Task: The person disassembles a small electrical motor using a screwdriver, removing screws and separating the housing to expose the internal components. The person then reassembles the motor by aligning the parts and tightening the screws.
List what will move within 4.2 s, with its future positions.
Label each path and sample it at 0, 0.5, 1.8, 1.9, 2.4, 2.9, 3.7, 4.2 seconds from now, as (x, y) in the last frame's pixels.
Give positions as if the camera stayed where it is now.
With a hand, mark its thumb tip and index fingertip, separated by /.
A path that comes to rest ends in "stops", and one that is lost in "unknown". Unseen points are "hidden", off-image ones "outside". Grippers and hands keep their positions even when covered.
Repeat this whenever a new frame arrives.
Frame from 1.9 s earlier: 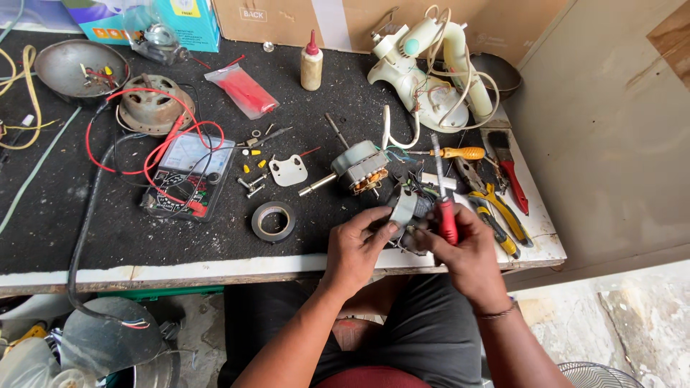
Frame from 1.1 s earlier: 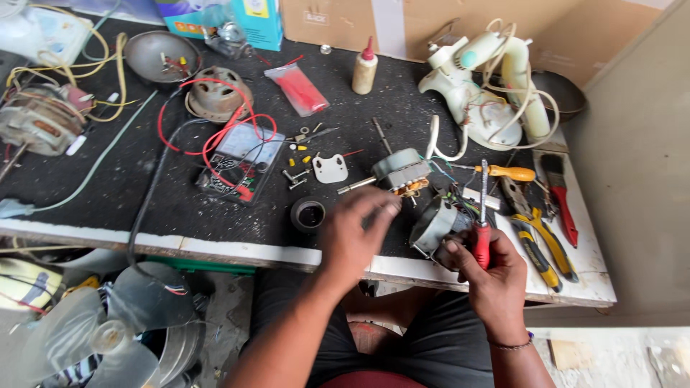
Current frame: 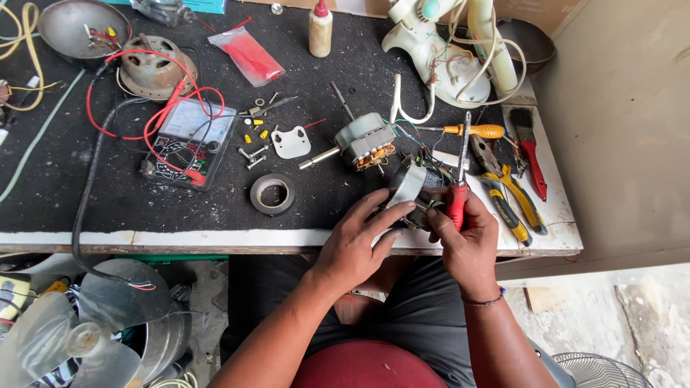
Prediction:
red-handled screwdriver: (459, 188) (457, 215) (453, 207) (453, 206) (456, 199) (493, 205) (473, 241) (482, 232)
left hand: (396, 231)/(412, 202) (393, 221)/(403, 210) (402, 215)/(415, 210) (405, 214)/(416, 207) (414, 207)/(418, 197) (416, 203)/(413, 146) (412, 207)/(418, 199) (411, 209)/(417, 199)
right hand: (427, 211)/(434, 197) (420, 232)/(453, 228) (420, 222)/(442, 216) (417, 220)/(441, 215) (417, 209)/(442, 209) (471, 225)/(484, 206) (485, 259)/(479, 240) (499, 253)/(491, 229)

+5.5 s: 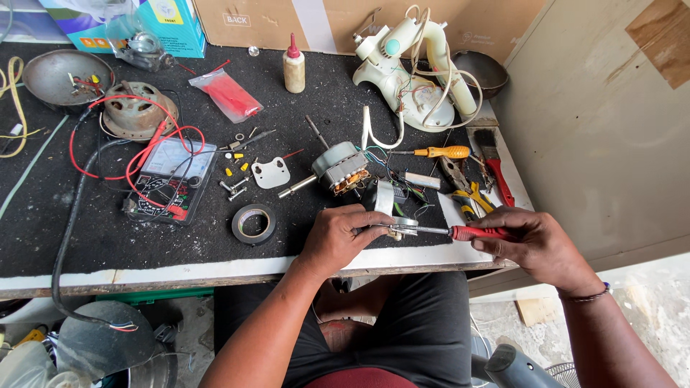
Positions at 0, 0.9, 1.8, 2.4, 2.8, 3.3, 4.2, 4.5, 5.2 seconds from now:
red-handled screwdriver: (454, 233) (455, 236) (455, 237) (456, 238) (455, 233) (499, 215) (428, 203) (424, 204) (410, 209)
left hand: (386, 229)/(392, 219) (389, 231)/(393, 220) (390, 231)/(394, 220) (391, 231)/(395, 219) (391, 232)/(396, 219) (388, 230)/(395, 220) (391, 227)/(397, 205) (387, 221)/(387, 204) (385, 228)/(385, 217)
right hand: (476, 248)/(467, 229) (482, 250)/(468, 239) (481, 245)/(471, 241) (481, 248)/(466, 237) (479, 249)/(467, 221) (513, 238)/(498, 219) (406, 225)/(411, 234) (398, 222)/(406, 233) (383, 229)/(396, 247)

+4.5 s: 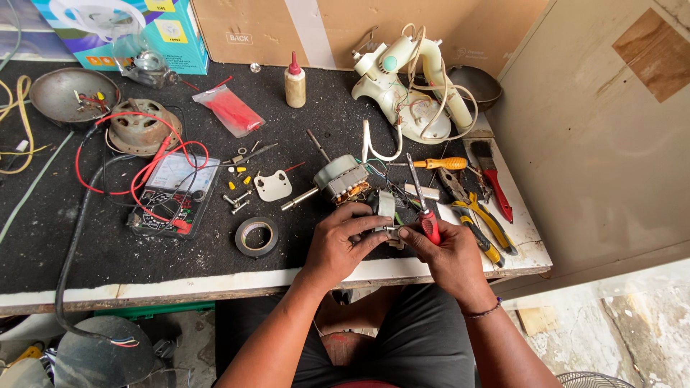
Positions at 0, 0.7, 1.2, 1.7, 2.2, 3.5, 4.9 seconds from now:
red-handled screwdriver: (425, 214) (411, 219) (407, 234) (485, 180) (440, 170) (412, 208) (438, 203)
silver motor end housing: (387, 210) (386, 211) (386, 216) (435, 169) (416, 168) stops
motor with copper coils and shaft: (343, 180) (343, 180) (343, 180) (343, 180) (343, 180) (343, 180) (338, 140)
silver screw: (388, 228) (379, 234) (371, 231) (349, 214) (367, 228) hidden hidden
left hand: (389, 231)/(389, 215) (387, 239)/(387, 227) (381, 237)/(383, 228) (357, 220)/(357, 219) (371, 233)/(372, 229) (326, 192)/(330, 172) (344, 156)/(323, 125)
right hand: (399, 232)/(408, 243) (386, 240)/(398, 257) (391, 250)/(400, 222) (441, 198)/(460, 210) (423, 191)/(431, 165) (388, 220)/(391, 229) (405, 212)/(407, 214)

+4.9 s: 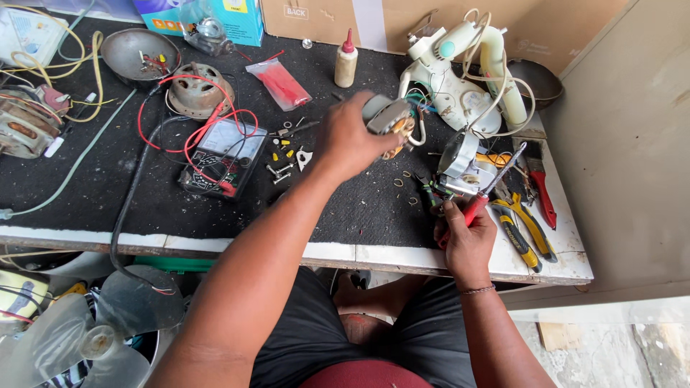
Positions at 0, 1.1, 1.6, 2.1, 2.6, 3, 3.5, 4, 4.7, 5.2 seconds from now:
red-handled screwdriver: (481, 197) (475, 197) (473, 197) (478, 198) (478, 197) (476, 198) (477, 196) (470, 205) (460, 201) (463, 201)
motor with copper coils and shaft: (388, 121) (382, 159) stops
black tape roll: hidden hidden (304, 114) (323, 114) stops
white plastic plate with holes: (304, 160) (304, 160) (304, 160) (304, 160) (308, 147) (296, 96) (328, 87) (333, 99) stops
silver screw: hidden hidden hidden hidden hidden hidden hidden (422, 212) (310, 169) hidden
left hand: (393, 137)/(375, 104) (327, 210)/(302, 171) (309, 133)/(306, 93) (320, 173)/(312, 148) (303, 142)/(303, 141) (286, 83)/(291, 90) (314, 76)/(314, 71) (413, 211)/(424, 198) (304, 171)/(308, 167) (267, 163)/(283, 160)
right hand: (445, 202)/(446, 205) (440, 203)/(442, 207) (439, 205)/(440, 210) (442, 205)/(443, 208) (442, 205)/(443, 209) (440, 206)/(440, 212) (437, 208)/(441, 208) (425, 219)/(432, 214) (426, 215)/(427, 214) (428, 214)/(429, 214)

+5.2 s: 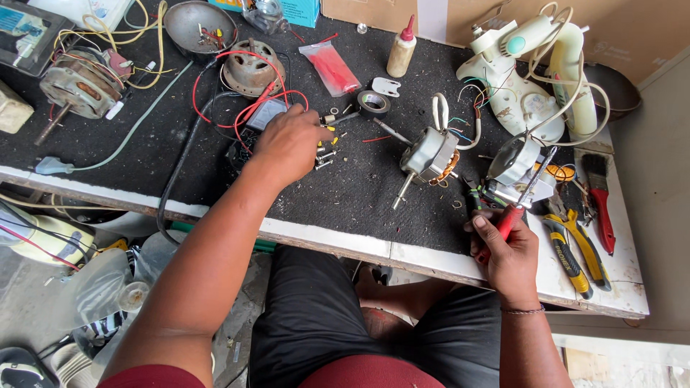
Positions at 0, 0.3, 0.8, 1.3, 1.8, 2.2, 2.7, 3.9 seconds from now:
red-handled screwdriver: (516, 209) (515, 210) (491, 199) (468, 205) (473, 208) stops
silver screw: hidden hidden hidden hidden hidden (327, 151) hidden (441, 197)
left hand: (312, 146)/(329, 145) (313, 170)/(326, 162) (314, 168)/(320, 163) (310, 162)/(310, 155) (328, 158)/(330, 154) (405, 203)/(407, 192) (314, 162)/(324, 163) (428, 193)/(428, 185)
right hand: (474, 218)/(475, 218) (475, 217)/(476, 217) (471, 218)/(474, 201) (459, 218)/(482, 193) (413, 222)/(413, 211) (408, 199)/(409, 186) (422, 208)/(423, 201) (441, 207)/(442, 205)

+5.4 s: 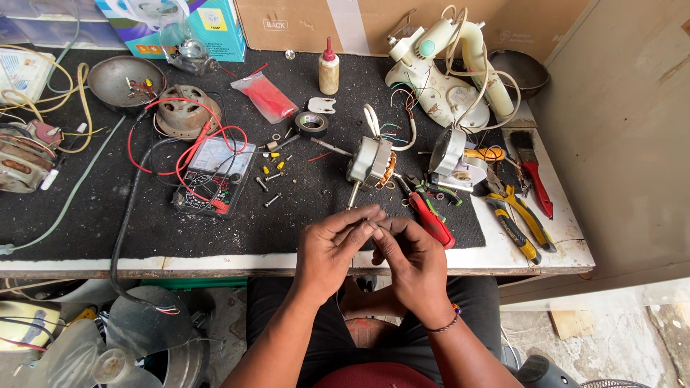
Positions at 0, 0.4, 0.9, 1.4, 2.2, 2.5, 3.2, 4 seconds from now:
motor with copper coils and shaft: (372, 163) (372, 163) (372, 163) (372, 163) (372, 163) (372, 163) (365, 163) (345, 187)
silver screw: (374, 224) (379, 228) (377, 226) (342, 208) (302, 187) (289, 172) stops
left hand: (375, 227)/(379, 208) (365, 226)/(375, 217) (370, 230)/(389, 216) (373, 231)/(374, 189) (304, 192)/(307, 181) (314, 181)/(300, 154) (381, 190)/(357, 136) (351, 212)/(335, 152)
right hand: (374, 232)/(373, 234) (381, 237)/(382, 232) (389, 235)/(380, 252) (384, 242)/(371, 250) (400, 218)/(415, 198) (410, 210)/(426, 189) (396, 200)/(417, 166) (426, 203)/(438, 191)

